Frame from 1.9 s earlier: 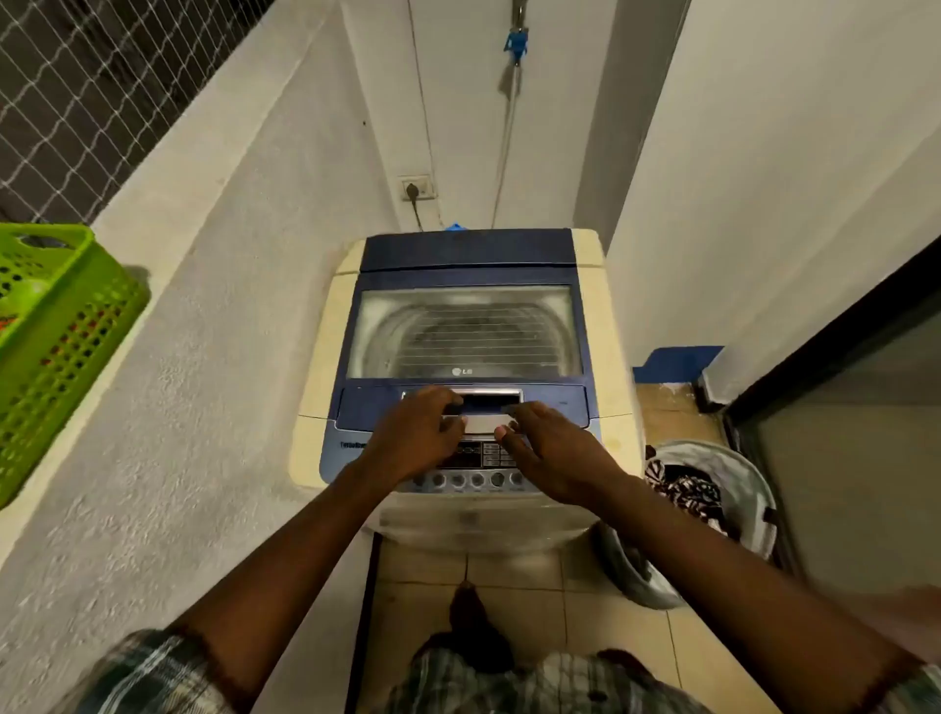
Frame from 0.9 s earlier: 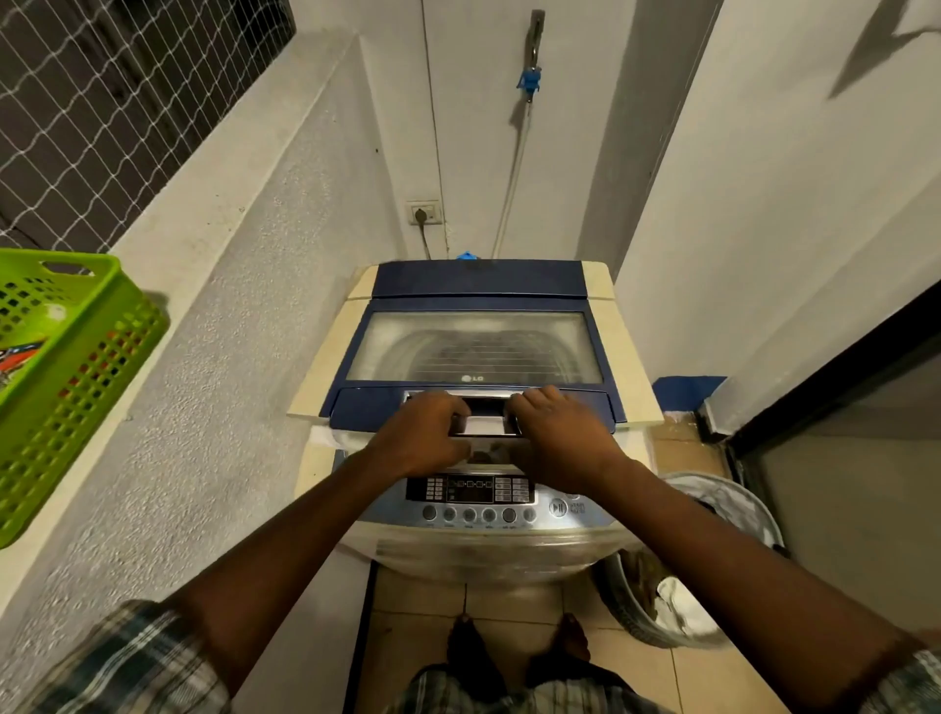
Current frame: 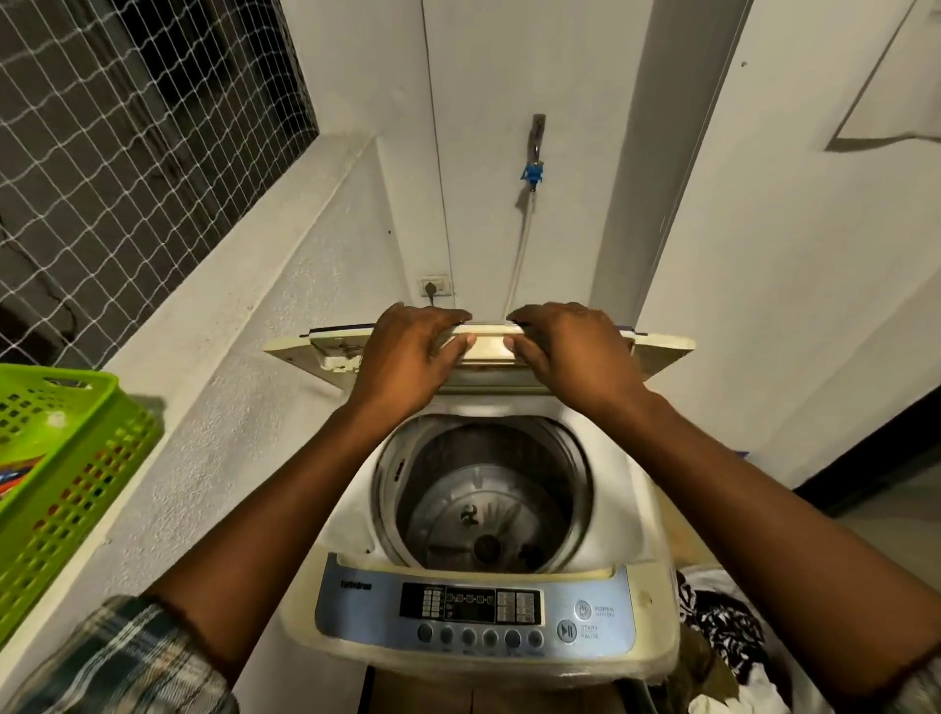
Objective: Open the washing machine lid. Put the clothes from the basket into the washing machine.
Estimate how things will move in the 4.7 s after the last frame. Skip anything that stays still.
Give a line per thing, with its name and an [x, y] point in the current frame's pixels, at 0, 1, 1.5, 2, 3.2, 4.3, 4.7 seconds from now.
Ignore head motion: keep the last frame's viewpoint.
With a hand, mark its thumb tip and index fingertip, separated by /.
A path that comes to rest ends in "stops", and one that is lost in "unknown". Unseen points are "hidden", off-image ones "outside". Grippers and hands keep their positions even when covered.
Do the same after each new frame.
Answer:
washing machine lid: [482, 353] [481, 325] stops
bundle of olive, white and black clothes: [720, 655] [720, 655] [720, 655] [720, 655] [728, 647] [775, 656] [890, 669]
left hand: [469, 333]/[467, 315] [472, 239]/[466, 210] [499, 315]/[488, 269] [661, 561]/[654, 517] [724, 709]/[683, 636] [750, 684]/[733, 644] [815, 660]/[816, 619]
right hand: [512, 336]/[511, 322] [511, 248]/[517, 218] [553, 324]/[564, 292] [710, 560]/[710, 526] outside/[730, 627] [807, 703]/[785, 670] [894, 681]/[884, 646]

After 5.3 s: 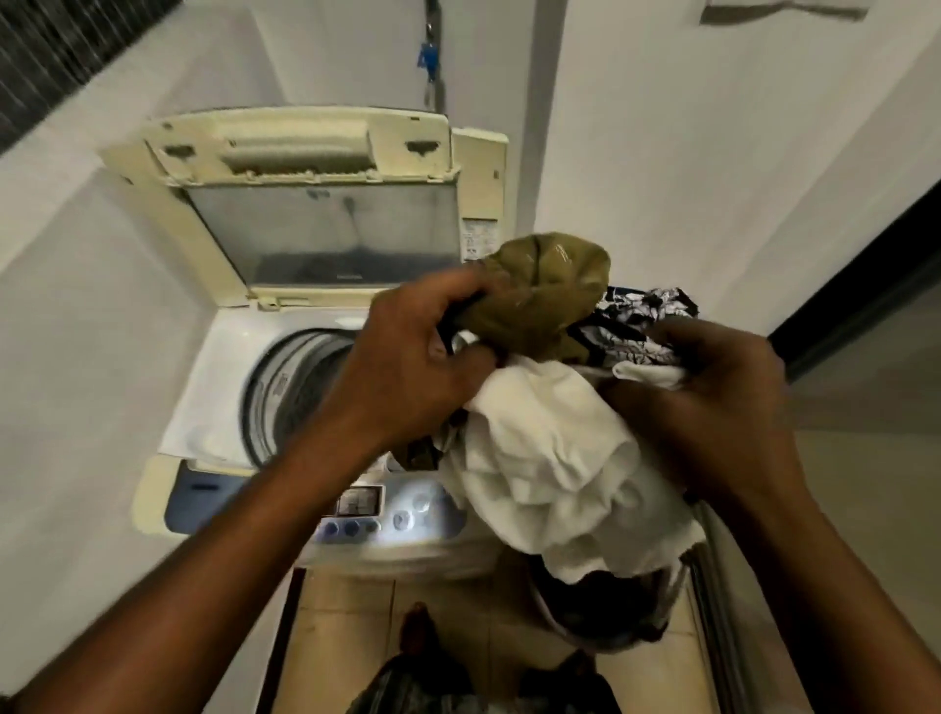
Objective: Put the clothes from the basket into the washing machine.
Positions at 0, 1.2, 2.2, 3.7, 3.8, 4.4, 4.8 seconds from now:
bundle of olive, white and black clothes: [566, 397] [451, 425] [458, 400] [380, 388] [379, 387] [368, 435] [368, 435]
left hand: [489, 346]/[515, 300] [389, 436]/[382, 382] [397, 350]/[402, 342] [282, 349]/[291, 342] [282, 346]/[291, 341] [318, 381]/[321, 363] [376, 400]/[380, 383]
right hand: [600, 381]/[623, 365] [469, 374]/[477, 334] [456, 345]/[450, 348] [364, 318]/[342, 297] [333, 310]/[309, 290] [354, 371]/[345, 354] [446, 402]/[436, 387]

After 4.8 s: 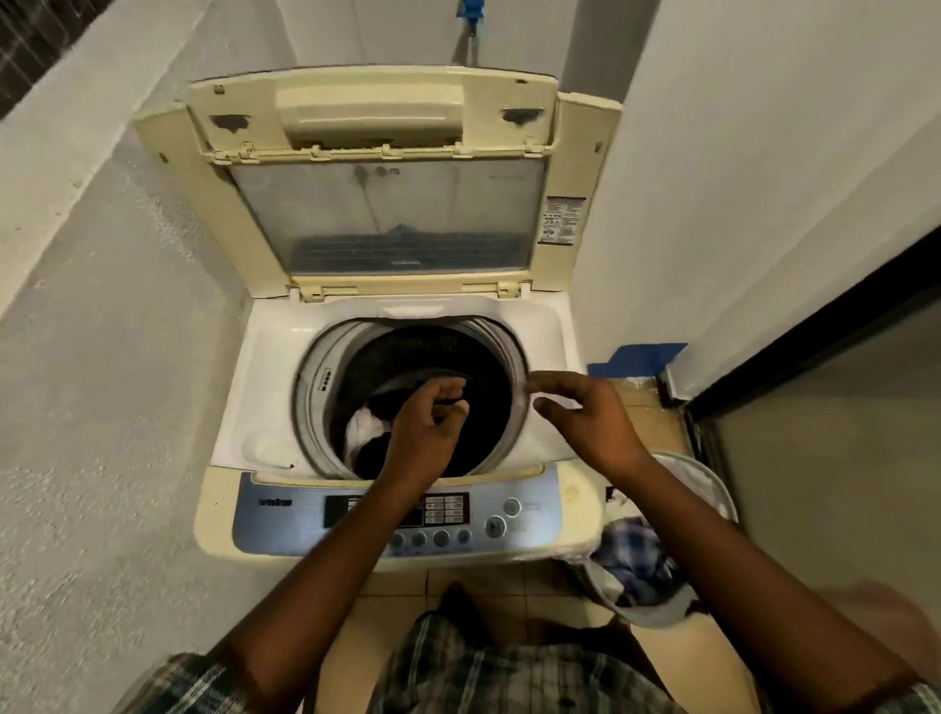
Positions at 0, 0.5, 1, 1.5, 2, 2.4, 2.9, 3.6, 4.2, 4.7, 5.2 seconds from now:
bundle of blue plaid and cream clothes: [635, 552] [635, 552] [635, 552] [625, 538] [626, 545] [662, 541] [743, 554] [871, 495] [553, 224] [408, 350] [430, 393]
black garment: hidden hidden [602, 499] [602, 499] [602, 499] [602, 499] [602, 499] [606, 490] [613, 474] [581, 363] [559, 381]
left hand: [463, 402]/[464, 383] [705, 523]/[705, 505] [663, 558]/[644, 521] [631, 551]/[588, 515] [624, 555]/[609, 542] [658, 547]/[652, 537] [731, 561]/[721, 523] [925, 508]/[924, 434] [502, 200]/[540, 119] [351, 357]/[345, 297] [402, 436]/[393, 393]
right hand: [541, 402]/[529, 386] [749, 523]/[741, 506] [689, 566]/[685, 511] [647, 562]/[627, 500] unknown

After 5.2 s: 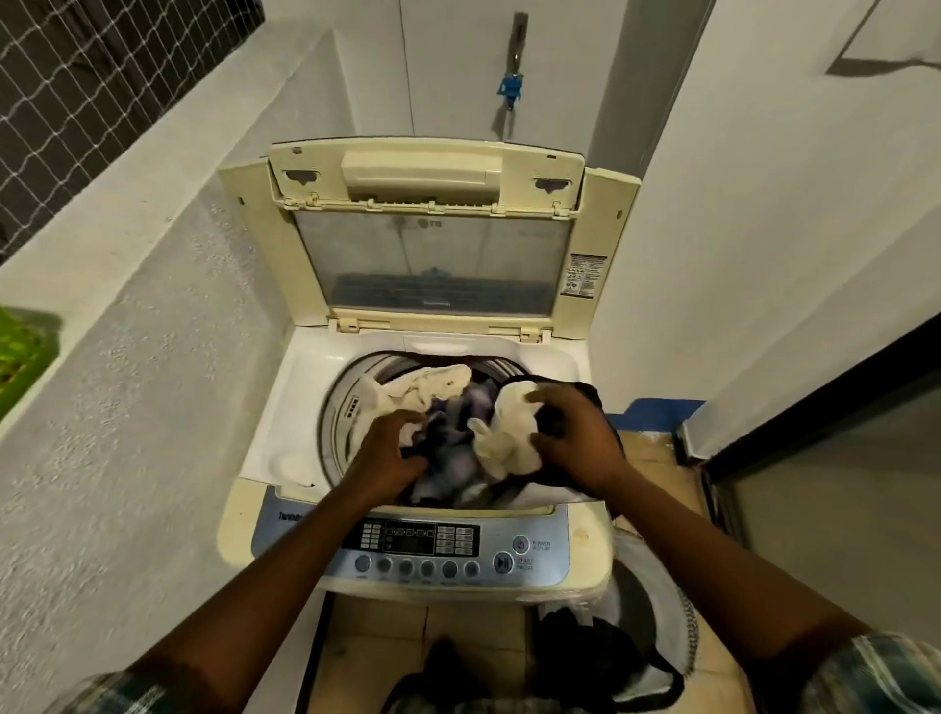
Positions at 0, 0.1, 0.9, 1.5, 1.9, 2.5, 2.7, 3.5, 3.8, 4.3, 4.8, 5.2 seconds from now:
bundle of blue plaid and cream clothes: [448, 427] [425, 423] [432, 432] stops
black garment: [573, 427] [547, 431] [551, 425] [507, 378] [474, 365] [441, 429] [464, 478] stops
dark green garment: [585, 652] [585, 652] [585, 652] [585, 652] [585, 652] [585, 652] [585, 652] [585, 652] [585, 652] [587, 652] [584, 666] [605, 651]
left hand: [421, 464]/[416, 422] [444, 474]/[433, 431] [596, 481]/[562, 405] [501, 314]/[479, 292] [432, 304]/[406, 285] [426, 411]/[410, 375] [456, 426]/[439, 386] [639, 688]/[642, 669] [599, 692]/[588, 667] [588, 649]/[566, 622] [581, 656]/[569, 649] [603, 656]/[601, 664]
right hand: [531, 442]/[530, 399] [573, 447]/[582, 392] [577, 427]/[562, 410] [580, 508]/[602, 437] [636, 386]/[628, 378] [482, 411]/[474, 390] [509, 405]/[503, 388] [683, 636]/[679, 634] [627, 654]/[627, 639] [617, 639]/[624, 636] [604, 649]/[604, 645] [627, 648]/[622, 643]

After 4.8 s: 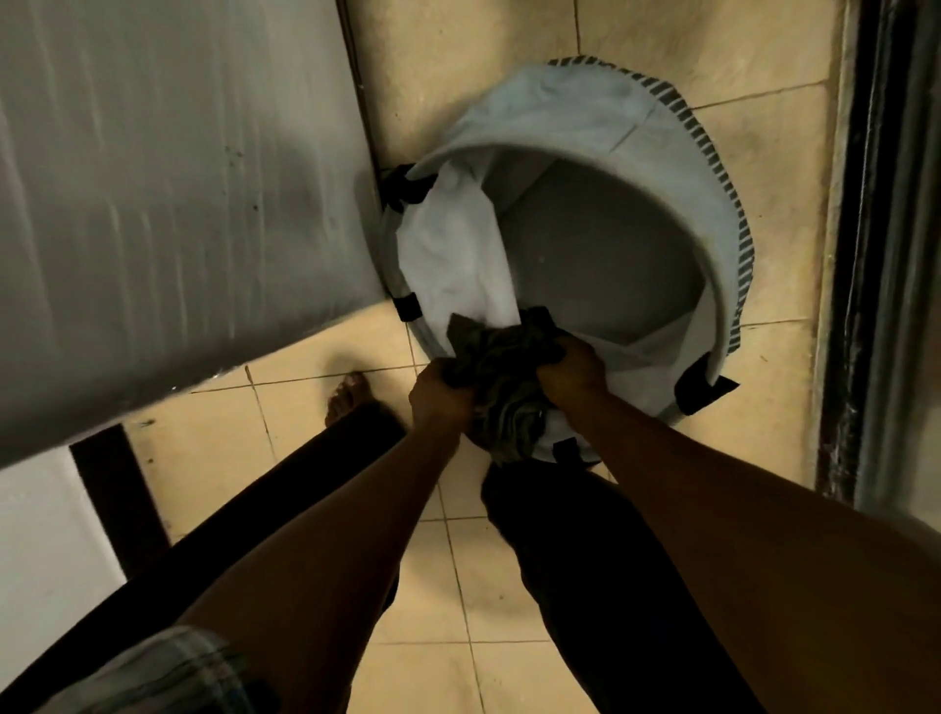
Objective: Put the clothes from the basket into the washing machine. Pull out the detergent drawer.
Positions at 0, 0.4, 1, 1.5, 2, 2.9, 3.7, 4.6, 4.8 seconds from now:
dark green garment: [503, 377] [490, 396] hidden hidden hidden hidden hidden hidden hidden
left hand: [483, 376]/[466, 363] [453, 450]/[458, 457] unknown
right hand: [536, 348]/[544, 334] [542, 395]/[536, 376] unknown

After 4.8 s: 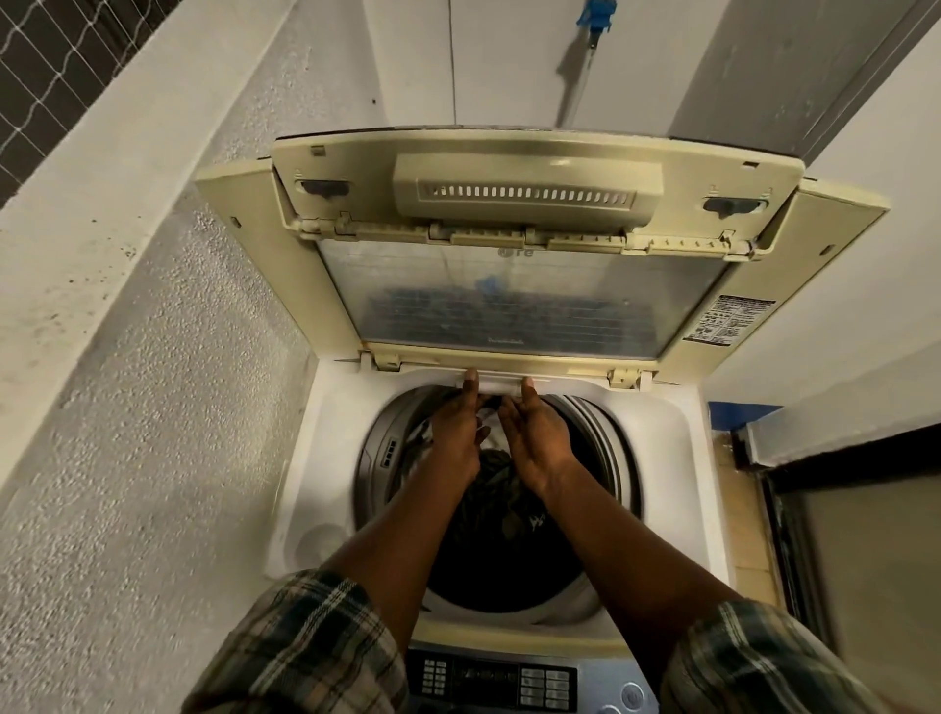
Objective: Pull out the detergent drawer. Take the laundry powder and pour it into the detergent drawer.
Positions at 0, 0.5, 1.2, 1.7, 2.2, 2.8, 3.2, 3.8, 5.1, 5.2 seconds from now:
left hand: [476, 373]/[491, 396] [478, 389]/[490, 410] [463, 443]/[469, 441] [351, 534]/[359, 527] outside unknown
right hand: [525, 382]/[507, 389] [523, 403]/[511, 413] [520, 470]/[510, 470] [408, 530]/[394, 533] outside unknown

